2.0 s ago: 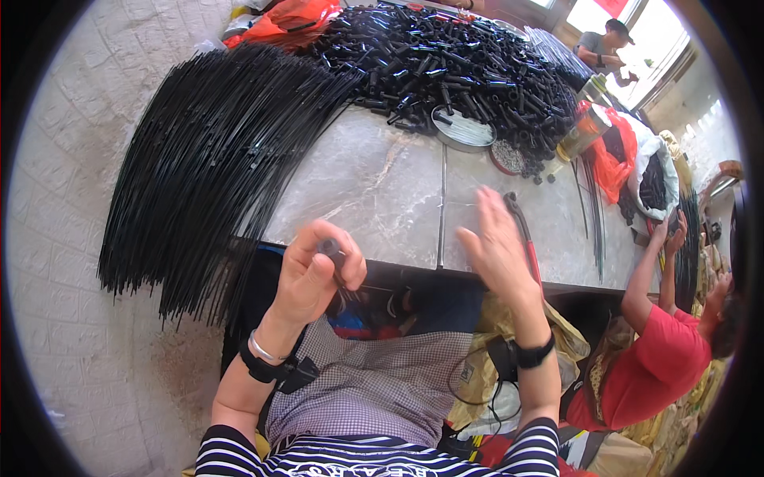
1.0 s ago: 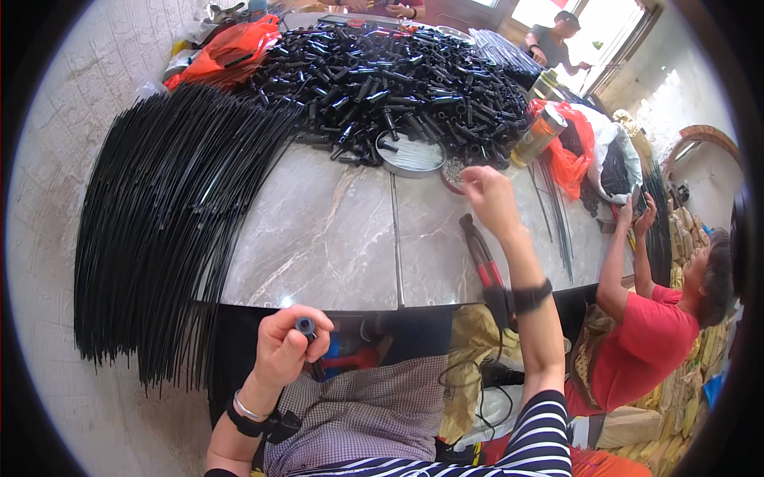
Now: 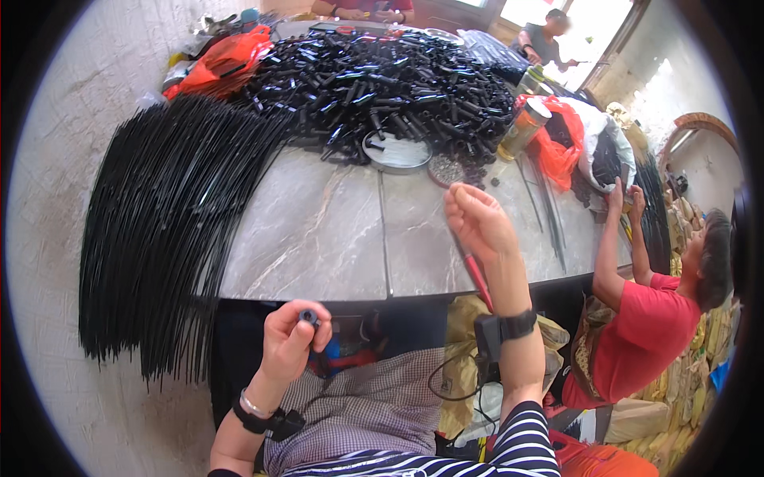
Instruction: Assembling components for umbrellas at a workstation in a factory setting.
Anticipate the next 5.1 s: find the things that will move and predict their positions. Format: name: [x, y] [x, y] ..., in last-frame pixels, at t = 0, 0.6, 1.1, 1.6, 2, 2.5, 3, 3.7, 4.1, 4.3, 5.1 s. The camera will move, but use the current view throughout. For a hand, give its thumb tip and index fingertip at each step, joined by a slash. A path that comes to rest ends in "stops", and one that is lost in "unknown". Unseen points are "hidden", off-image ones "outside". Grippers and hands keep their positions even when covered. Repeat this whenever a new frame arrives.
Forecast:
umbrella rib assembly with black hub: [309, 321] [310, 322] [320, 327] [323, 326] [324, 326] [331, 333] [318, 326] [319, 336] [313, 345] [316, 342] [329, 341]
red-handled pliers: [473, 265] [473, 265] [473, 265] [473, 265] [473, 265] [473, 265] [481, 240] [371, 380] [371, 383] [381, 386] [384, 381]
small metal fastener: [451, 187] [324, 317] [332, 323] [334, 323] [335, 323] hidden hidden hidden hidden hidden hidden
left hand: [307, 325]/[327, 315] [309, 330]/[325, 298] [320, 337]/[334, 303] [324, 336]/[337, 303] [326, 335]/[338, 302] [330, 341]/[349, 313] [303, 306]/[338, 311] [296, 302]/[338, 317] [301, 319]/[327, 333] [296, 312]/[329, 325] [299, 309]/[347, 321]
right hand: [462, 191]/[452, 188] [336, 327]/[333, 303] [342, 330]/[343, 304] [346, 331]/[345, 309] [345, 331]/[344, 309] [343, 334]/[353, 311] [474, 257]/[487, 240] [392, 391]/[367, 380] [385, 393]/[375, 400] [382, 399]/[370, 406] [395, 395]/[389, 398]

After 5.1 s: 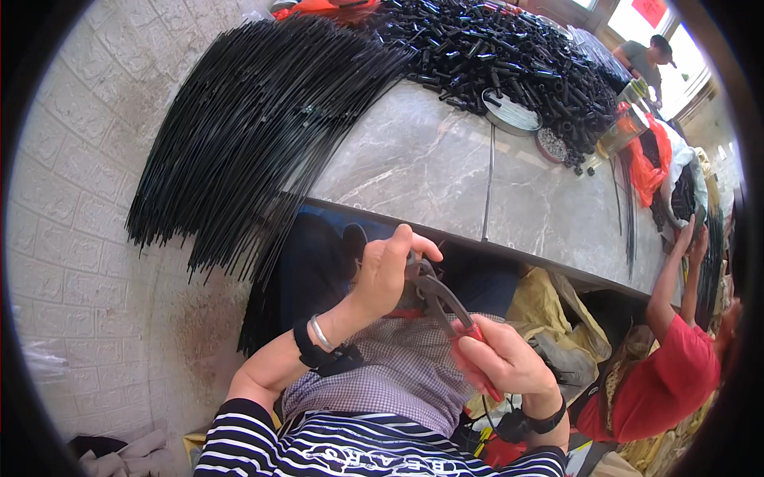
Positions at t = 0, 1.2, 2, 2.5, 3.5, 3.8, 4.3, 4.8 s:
umbrella rib assembly with black hub: [415, 267] [572, 323] [235, 353] hidden hidden hidden hidden hidden
red-handled pliers: [456, 324] [554, 234] stops
bunch of black umbrella ribs: hidden hidden hidden [322, 171] [379, 191] [380, 194] [386, 193] [382, 186]
left hand: [398, 223]/[435, 254] [502, 386]/[527, 295] [247, 336]/[236, 325] [294, 361]/[288, 357] [372, 199]/[359, 178] [375, 193]/[369, 175] [373, 190]/[365, 174] [336, 186]/[322, 190]
right hand: [464, 342]/[454, 344] [527, 318]/[531, 304] [413, 330]/[403, 304] [297, 200]/[300, 215] [366, 226]/[353, 228] [371, 222]/[355, 226] [384, 226]/[368, 223] [377, 224]/[363, 225]

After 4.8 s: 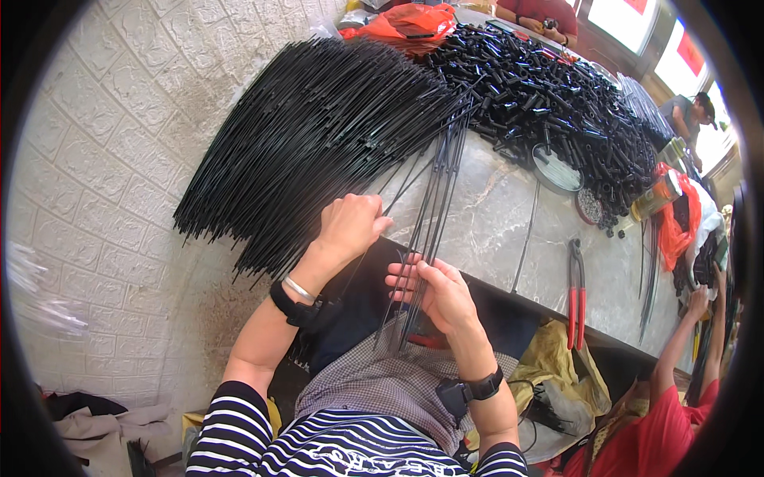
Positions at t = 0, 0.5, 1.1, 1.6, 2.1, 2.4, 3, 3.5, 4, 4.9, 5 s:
bunch of black umbrella ribs: [430, 227] [420, 214] [522, 192] [600, 165] [584, 103] [555, 144] [486, 136] [501, 178] [531, 218] [553, 228] [558, 231]
left hand: [387, 218]/[374, 219] [396, 211]/[385, 214] [414, 149]/[422, 124] [426, 150]/[430, 129] [553, 156]/[547, 143] [546, 161]/[541, 165] [501, 150]/[500, 162] [509, 164]/[517, 178] [513, 218]/[510, 223] [568, 252]/[583, 235] [571, 254]/[589, 240]
right hand: [421, 261]/[407, 260] [405, 244]/[390, 244] [531, 206]/[506, 197] [601, 203]/[580, 187] [536, 176]/[521, 180] [527, 210]/[509, 217] [587, 236]/[560, 230] [499, 289]/[480, 284] [516, 307]/[496, 295] [515, 360]/[498, 344] [519, 368]/[503, 356]

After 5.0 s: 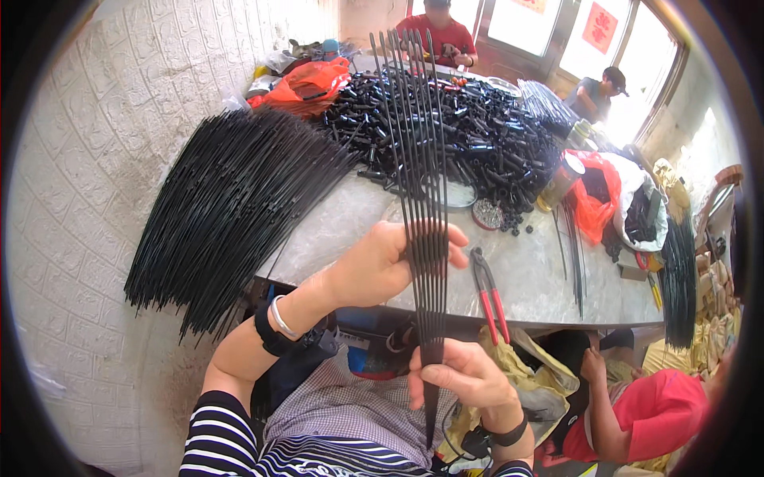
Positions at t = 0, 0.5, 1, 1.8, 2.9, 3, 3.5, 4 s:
bunch of black umbrella ribs: [427, 244] [430, 268] [399, 305] [384, 292] [389, 300] [389, 300] [382, 301] [382, 304]
left hand: [443, 261]/[460, 244] [420, 325]/[432, 323] [387, 267]/[419, 248] [388, 329]/[408, 319] [386, 321]/[417, 319] [387, 321]/[417, 318] [379, 323]/[409, 322] [373, 329]/[409, 322]
right hand: [427, 369]/[410, 362] [429, 389]/[415, 385] [376, 336]/[368, 333] [372, 324]/[366, 312] [378, 255]/[400, 244] [379, 255]/[400, 243] [454, 193]/[453, 191] [459, 188]/[460, 189]

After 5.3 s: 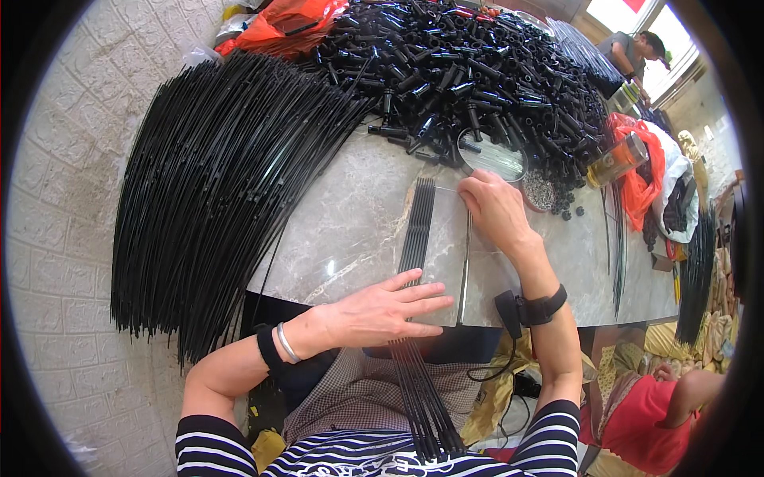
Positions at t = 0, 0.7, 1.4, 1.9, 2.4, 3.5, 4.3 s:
thin silver wire: [446, 188] [447, 190] [439, 192] [432, 188] [426, 187] [410, 185] [425, 189]
right hand: [466, 193]/[466, 192] [468, 196]/[463, 195] [460, 196]/[453, 191] [452, 194]/[446, 192] [443, 192]/[439, 186] [440, 190]/[433, 183] [490, 164]/[491, 163]

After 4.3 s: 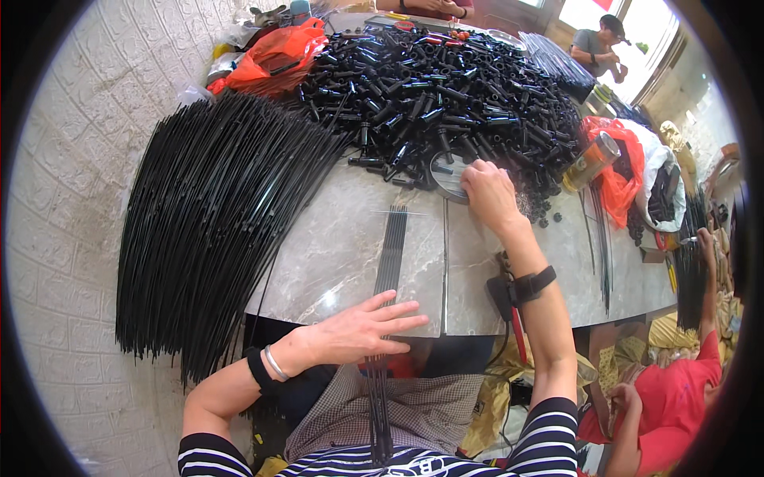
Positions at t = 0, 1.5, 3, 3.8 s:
right hand: [465, 183]/[466, 182] [376, 163]/[375, 162] [446, 205]/[443, 201] [437, 210]/[436, 209]

